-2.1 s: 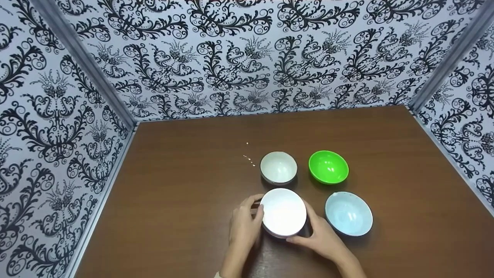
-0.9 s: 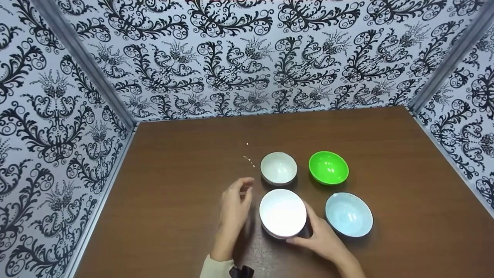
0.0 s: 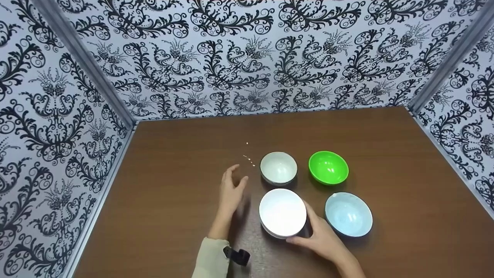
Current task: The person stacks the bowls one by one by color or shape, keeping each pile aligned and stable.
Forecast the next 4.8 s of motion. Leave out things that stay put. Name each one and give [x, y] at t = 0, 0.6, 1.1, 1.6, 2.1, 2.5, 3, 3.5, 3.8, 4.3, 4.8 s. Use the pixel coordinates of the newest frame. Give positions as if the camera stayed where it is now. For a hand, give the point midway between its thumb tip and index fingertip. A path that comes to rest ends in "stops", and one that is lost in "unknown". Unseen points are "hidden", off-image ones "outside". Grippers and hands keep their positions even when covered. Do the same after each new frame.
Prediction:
left hand: [244, 173] [249, 174] [254, 175] [257, 174] [261, 175] stops

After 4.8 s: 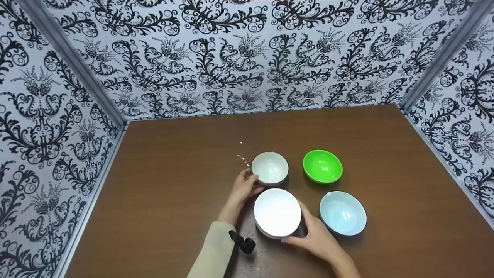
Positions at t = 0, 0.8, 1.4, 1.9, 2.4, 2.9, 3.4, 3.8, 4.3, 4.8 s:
cream bowl with brown rim: [269, 168] [263, 166] [264, 169] [262, 169] [263, 173] [266, 182] [274, 200] [278, 209] stops
left hand: [257, 175] [251, 173] [250, 175] [248, 175] [246, 179] [250, 179] [259, 187] [265, 193] stops

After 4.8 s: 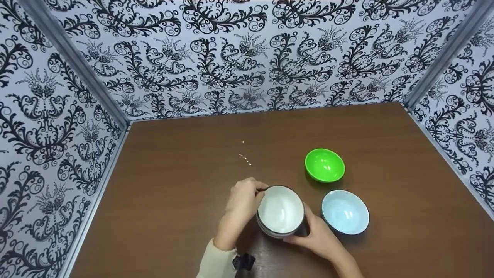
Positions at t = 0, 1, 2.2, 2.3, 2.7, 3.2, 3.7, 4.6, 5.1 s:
left hand: [267, 192] [267, 192] [265, 193] [264, 194] [265, 195] [262, 199] [260, 202] [259, 207] [258, 209]

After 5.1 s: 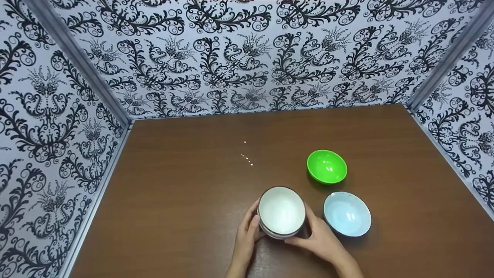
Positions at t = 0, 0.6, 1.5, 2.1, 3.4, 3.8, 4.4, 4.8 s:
right hand: [291, 221] [292, 219] [303, 215] [312, 216] [356, 205] [366, 205] [367, 208] [363, 209]

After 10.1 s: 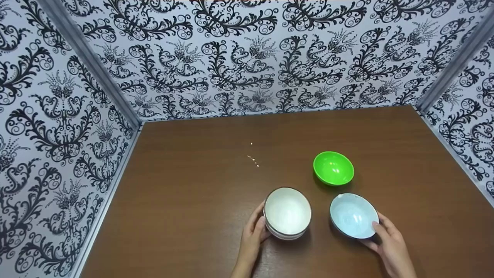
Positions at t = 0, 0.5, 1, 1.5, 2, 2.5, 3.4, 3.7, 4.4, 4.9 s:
light blue bowl: [354, 216] [355, 216] [355, 216] [352, 218] [349, 214] [347, 207] [313, 201] [304, 202] [291, 203] [289, 205]
right hand: [374, 218] [375, 218] [374, 219] [372, 219] [370, 216] [367, 209] [333, 196] [323, 194] [310, 193] [307, 193]

